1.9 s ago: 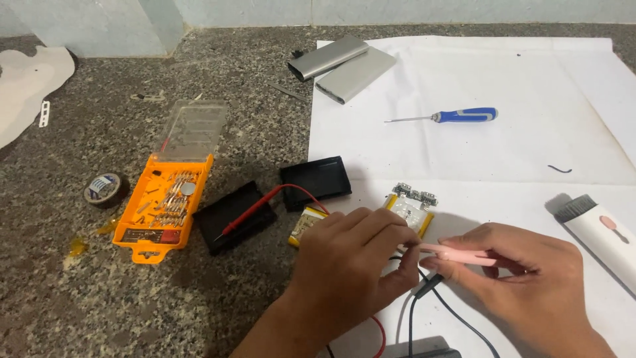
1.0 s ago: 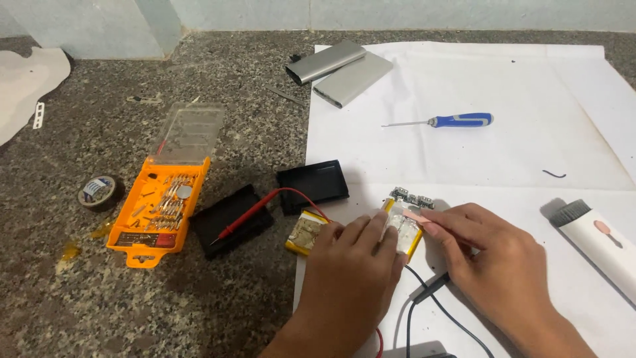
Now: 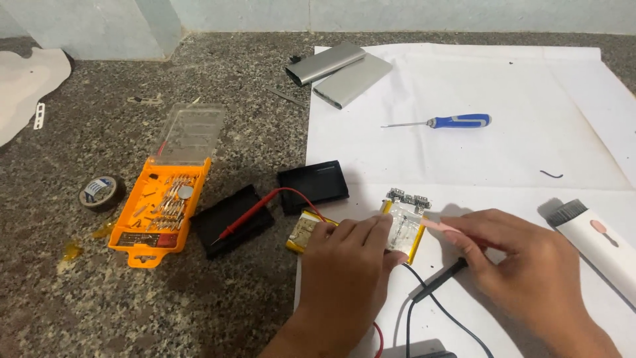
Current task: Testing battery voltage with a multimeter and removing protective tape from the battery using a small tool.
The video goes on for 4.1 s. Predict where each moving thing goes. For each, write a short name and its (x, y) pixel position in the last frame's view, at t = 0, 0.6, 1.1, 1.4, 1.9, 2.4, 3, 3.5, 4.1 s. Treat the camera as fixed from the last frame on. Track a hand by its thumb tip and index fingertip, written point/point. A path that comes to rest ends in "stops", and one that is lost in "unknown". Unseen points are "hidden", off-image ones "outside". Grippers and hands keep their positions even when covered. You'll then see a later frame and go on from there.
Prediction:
pink cleaning pen tool: (452, 231) (455, 249) (460, 223) (457, 227) (456, 230) (455, 230) (454, 239) (479, 256) (501, 246)
silver pouch battery with yellow edge: (305, 231) (305, 231) (305, 231) (312, 244) (303, 257) (308, 259) (364, 295) (401, 299) (404, 269)
left hand: (402, 257)/(388, 219) (402, 253)/(386, 217) (289, 210)/(299, 194) (322, 276)/(326, 218) (329, 281)/(313, 245) (334, 254)/(320, 249) (364, 275)/(371, 293) (396, 309)/(420, 297) (410, 291)/(398, 228)
right hand: (450, 233)/(438, 227) (446, 252)/(427, 243) (459, 230)/(446, 217) (453, 233)/(443, 220) (449, 235)/(435, 221) (451, 235)/(439, 223) (443, 242)/(429, 223) (413, 297)/(475, 288) (424, 279)/(492, 283)

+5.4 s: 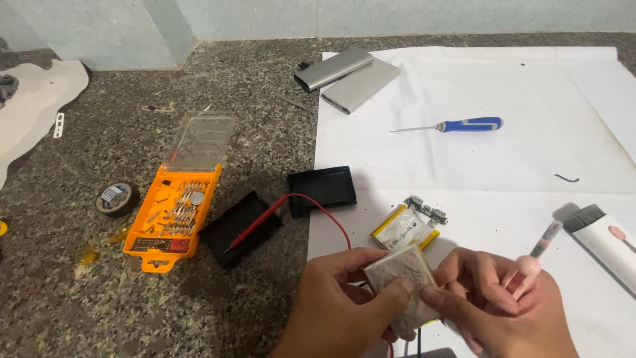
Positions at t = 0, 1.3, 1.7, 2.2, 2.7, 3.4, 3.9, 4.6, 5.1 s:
pink cleaning pen tool: (525, 271) (532, 276) (527, 258) (524, 253) (527, 249) (529, 244) (619, 203) (467, 230) (458, 254)
silver pouch battery with yellow edge: (403, 288) (407, 291) (412, 286) (416, 281) (422, 273) (426, 268) (511, 203) (514, 213) (514, 213)
left hand: (406, 286)/(410, 268) (411, 288)/(414, 271) (418, 290)/(416, 247) (376, 249)/(388, 226) (374, 245)/(385, 238) (355, 232)/(354, 219) (256, 177)/(249, 166) (424, 274)/(392, 201) (419, 267)/(388, 201)
right hand: (422, 294)/(503, 315) (423, 301)/(506, 315) (436, 296)/(515, 302) (440, 286)/(508, 296) (444, 276)/(514, 294) (450, 271)/(515, 284) (530, 199)/(592, 238) (464, 238)/(446, 205) (456, 256)/(431, 231)

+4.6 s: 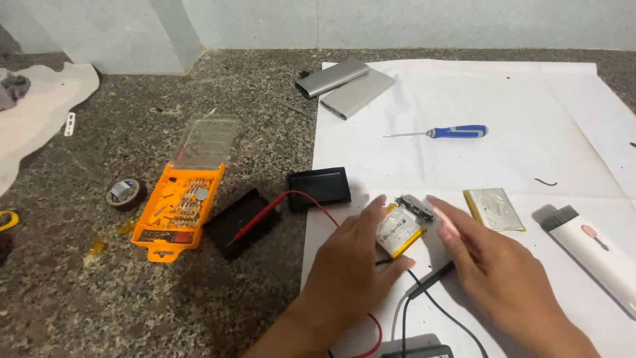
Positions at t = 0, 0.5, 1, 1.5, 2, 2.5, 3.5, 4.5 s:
pink cleaning pen tool: (449, 225) (442, 247) (436, 249) (429, 251) (431, 246) (424, 261) (454, 249) (425, 266)
left hand: (409, 264)/(382, 197) (405, 257)/(378, 197) (404, 257)/(380, 202) (404, 257)/(379, 206) (406, 260)/(378, 210) (405, 261)/(376, 206) (407, 252)/(397, 220) (396, 246)/(405, 253)
right hand: (446, 230)/(432, 203) (440, 249)/(418, 226) (431, 251)/(408, 231) (432, 262)/(406, 236) (444, 257)/(416, 235) (435, 268)/(409, 245) (442, 249)/(420, 229) (429, 273)/(408, 265)

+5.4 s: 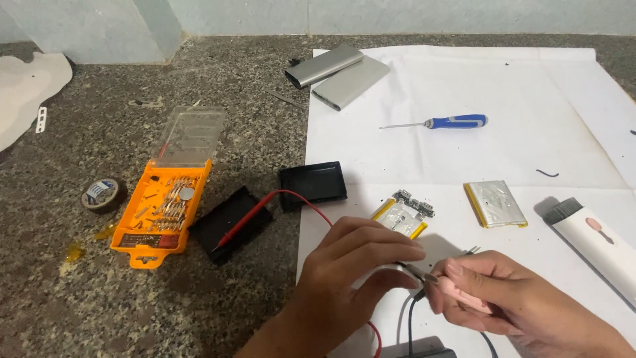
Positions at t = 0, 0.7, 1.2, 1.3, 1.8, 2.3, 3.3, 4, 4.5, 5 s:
pink cleaning pen tool: (461, 293) (453, 298) (424, 274) (434, 272) (436, 274) (417, 273) (407, 272) (401, 271) stops
left hand: (415, 269)/(418, 255) (412, 268)/(405, 271) (409, 259)/(393, 267) (409, 261)/(390, 266) (397, 258)/(390, 258) (398, 256)/(380, 272) (399, 267)/(389, 266) (403, 274)/(386, 263) (402, 270)/(388, 262) (398, 264)/(390, 258)
right hand: (437, 275)/(440, 317) (431, 269)/(465, 313) (420, 281)/(401, 287) (418, 281)/(401, 278) (415, 272)/(415, 263) (427, 275)/(411, 263) (432, 273)/(409, 265) (421, 275)/(408, 264) (418, 275)/(407, 265) (414, 278)/(406, 262)

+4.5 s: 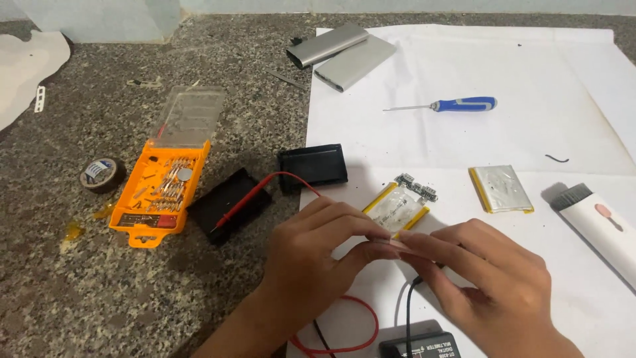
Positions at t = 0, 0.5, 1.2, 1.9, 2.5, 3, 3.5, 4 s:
pink cleaning pen tool: (402, 247) (400, 244) hidden hidden (260, 252) stops
white cleaning brush with gray bristles: (600, 229) (600, 229) (598, 220) (516, 203) (439, 247) (437, 263) (426, 243) (422, 243)
left hand: (399, 246)/(385, 237) (396, 240)/(388, 233) (301, 192)/(290, 194) (345, 214)/(334, 196) (398, 247)/(399, 199) (409, 260)/(423, 249) (372, 253)/(405, 248) (415, 282)/(397, 217)
right hand: (415, 251)/(404, 241) (411, 254)/(404, 239) (561, 223)/(598, 197) (562, 174)/(508, 165) (402, 259)/(397, 238) (392, 276)/(394, 239) (423, 268)/(412, 227) (444, 252)/(416, 225)

